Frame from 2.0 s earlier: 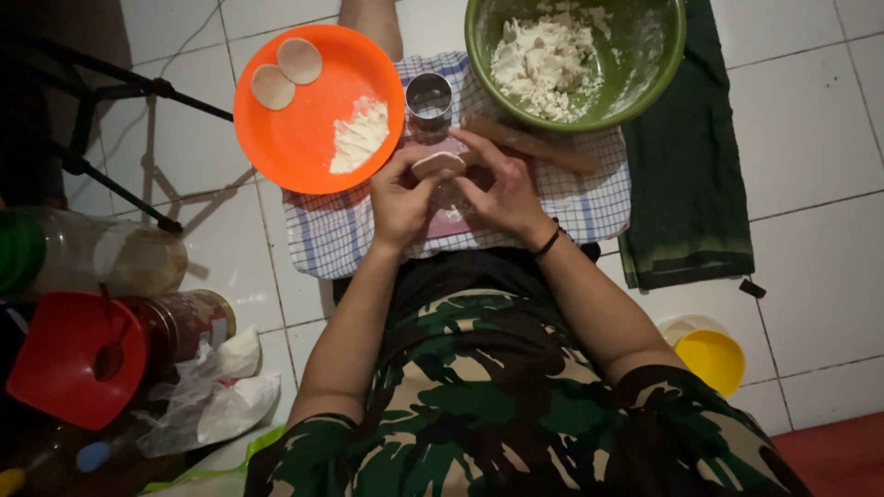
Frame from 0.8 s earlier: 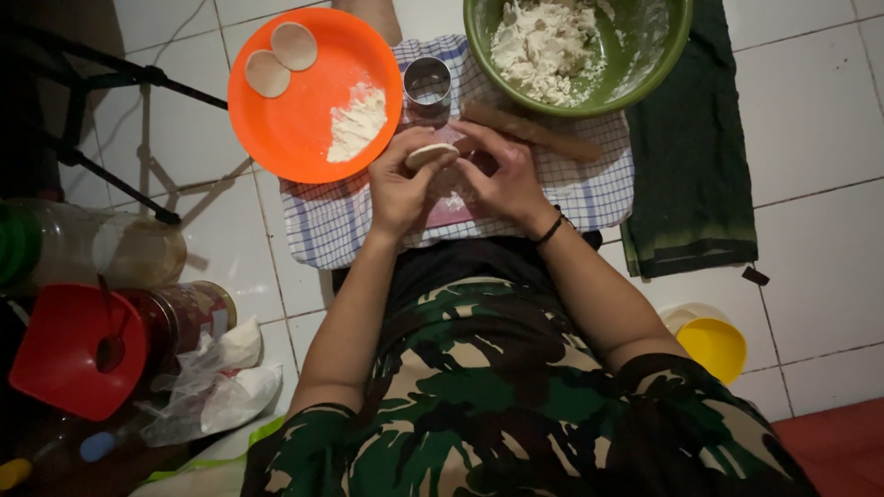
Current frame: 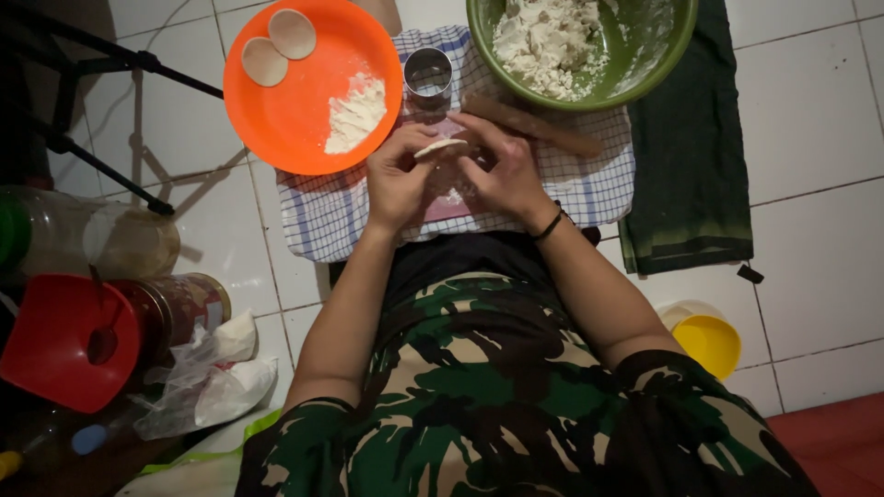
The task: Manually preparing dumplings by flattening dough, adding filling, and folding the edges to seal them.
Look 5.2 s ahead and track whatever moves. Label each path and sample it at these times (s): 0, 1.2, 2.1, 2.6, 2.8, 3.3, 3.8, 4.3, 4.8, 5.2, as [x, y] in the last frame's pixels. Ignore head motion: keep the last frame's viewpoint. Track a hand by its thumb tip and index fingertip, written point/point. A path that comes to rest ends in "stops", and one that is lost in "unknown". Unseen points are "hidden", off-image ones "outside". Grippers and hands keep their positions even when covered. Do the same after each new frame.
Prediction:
round white dough wrapper: [439, 148] [453, 133] [458, 128] [458, 128] [456, 131] [458, 143] [457, 142] [456, 145] [447, 150] [448, 152]
left hand: [450, 150]/[441, 150] [447, 142]/[441, 133] [457, 152]/[437, 120] [447, 143]/[435, 125] [441, 137]/[435, 124] [443, 137]/[440, 129] [448, 144]/[440, 118] [452, 140]/[448, 127] [444, 139]/[442, 119] [444, 141]/[441, 129]
right hand: [455, 160]/[447, 115] [451, 145]/[457, 108] [457, 137]/[466, 100] [452, 139]/[466, 105] [454, 142]/[468, 108] [455, 145]/[460, 134] [454, 145]/[458, 137] [452, 151]/[455, 143] [448, 150]/[448, 129] [447, 152]/[449, 131]

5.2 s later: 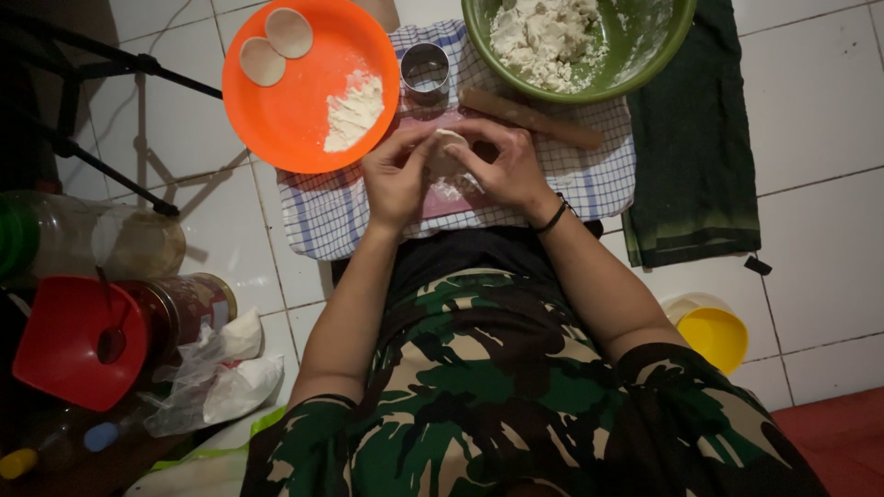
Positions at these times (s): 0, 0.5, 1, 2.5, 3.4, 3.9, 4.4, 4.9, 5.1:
left hand: [442, 139]/[439, 127] [435, 136]/[438, 122] [441, 138]/[450, 122] [425, 135]/[429, 99] [446, 142]/[441, 133] [455, 147]/[450, 137] stops
right hand: [445, 150]/[447, 129] [442, 151]/[443, 114] [444, 156]/[441, 114] [450, 146]/[452, 107] [457, 141]/[458, 132] [453, 144]/[453, 132] [454, 144]/[453, 138] stops

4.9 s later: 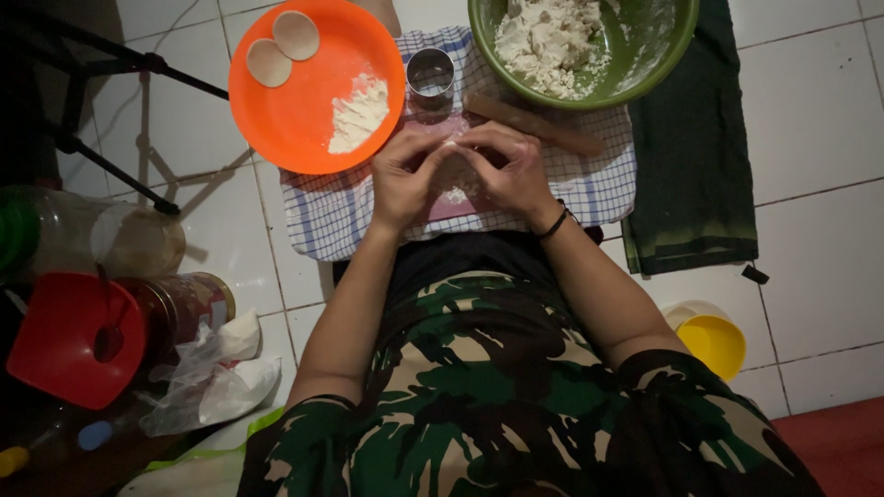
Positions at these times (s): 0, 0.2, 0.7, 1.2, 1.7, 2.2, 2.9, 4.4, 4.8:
left hand: [457, 150]/[452, 136] [457, 150]/[452, 139] [453, 142]/[450, 131] [452, 147]/[449, 134] [439, 143]/[437, 136] [435, 129]/[437, 124] [423, 128]/[422, 123] [446, 138]/[436, 127] [448, 139]/[440, 130]
right hand: [457, 149]/[455, 146] [457, 149]/[455, 144] [449, 152]/[448, 134] [452, 149]/[457, 128] [450, 154]/[451, 132] [449, 150]/[451, 124] [438, 165]/[437, 110] [458, 140]/[460, 132] [459, 137]/[459, 133]

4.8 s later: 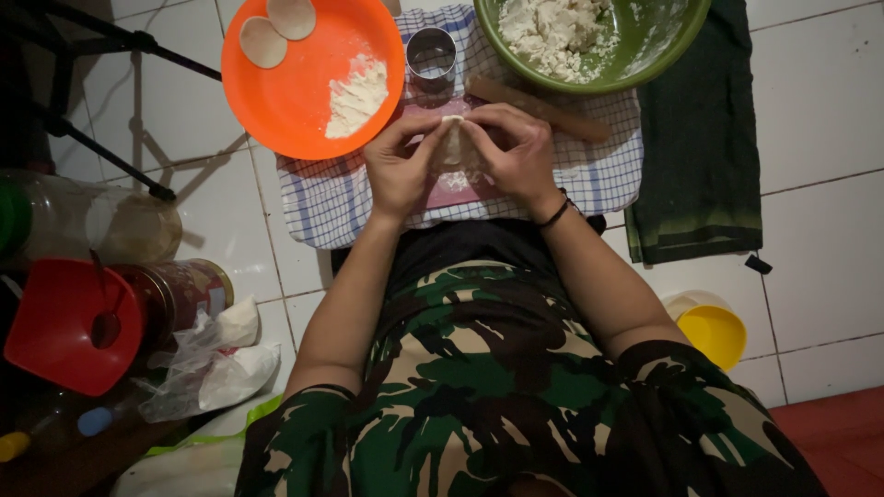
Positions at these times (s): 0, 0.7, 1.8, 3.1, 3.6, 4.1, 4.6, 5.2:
left hand: [451, 127]/[442, 117] [452, 130]/[448, 119] [460, 132]/[446, 96] [460, 138]/[453, 106] [453, 133]/[435, 97] [449, 128]/[438, 101] [449, 130]/[441, 101] [457, 136]/[448, 103]

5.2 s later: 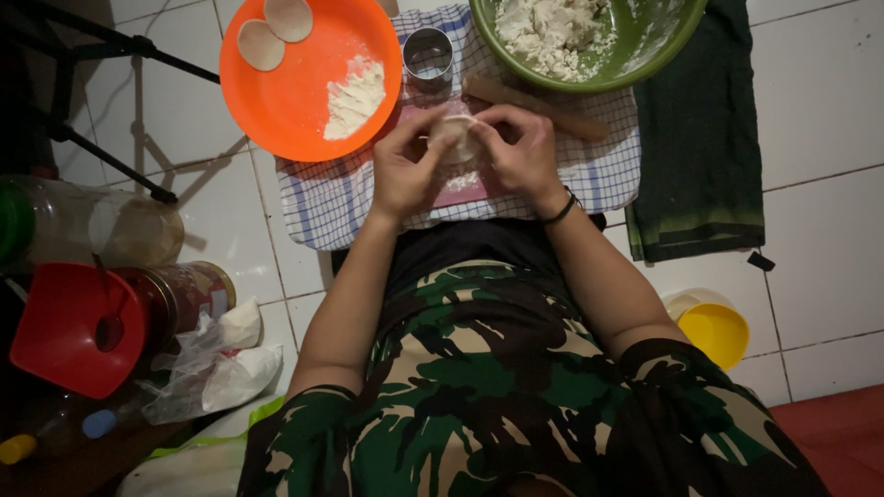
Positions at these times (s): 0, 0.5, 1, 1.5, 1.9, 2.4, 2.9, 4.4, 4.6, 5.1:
left hand: [457, 138]/[446, 105] [458, 138]/[442, 96] [455, 135]/[443, 103] [458, 134]/[449, 110] [452, 128]/[444, 102] [456, 133]/[446, 100] [445, 127]/[429, 98] [448, 128]/[445, 119] [451, 132]/[446, 120] [456, 133]/[434, 91]
right hand: [469, 126]/[469, 121] [464, 129]/[469, 110] [463, 120]/[465, 105] [475, 121]/[474, 114] [466, 125]/[469, 115] [459, 135]/[461, 108] [449, 144]/[460, 103] [458, 130]/[459, 120] [463, 131]/[463, 124] [471, 121]/[471, 114]

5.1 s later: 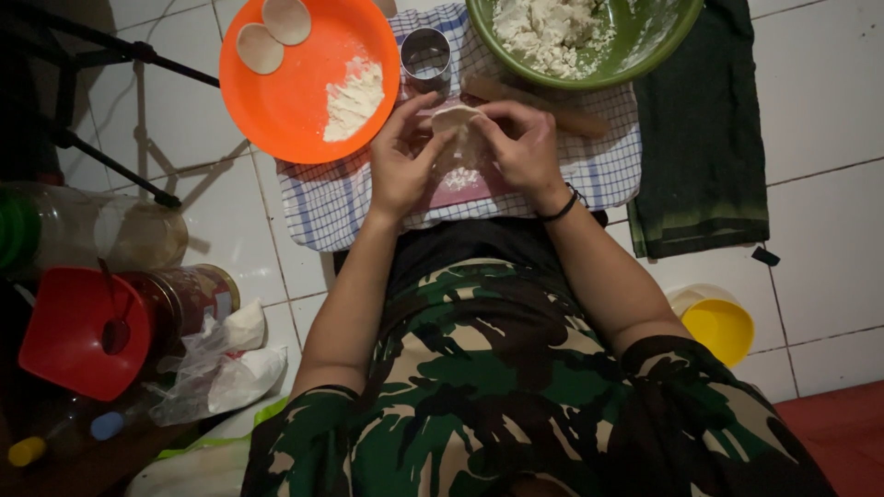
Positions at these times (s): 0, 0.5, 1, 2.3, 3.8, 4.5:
left hand: [457, 132]/[434, 90] [460, 135]/[441, 93] [453, 130]/[438, 95] [459, 140]/[451, 119] stops

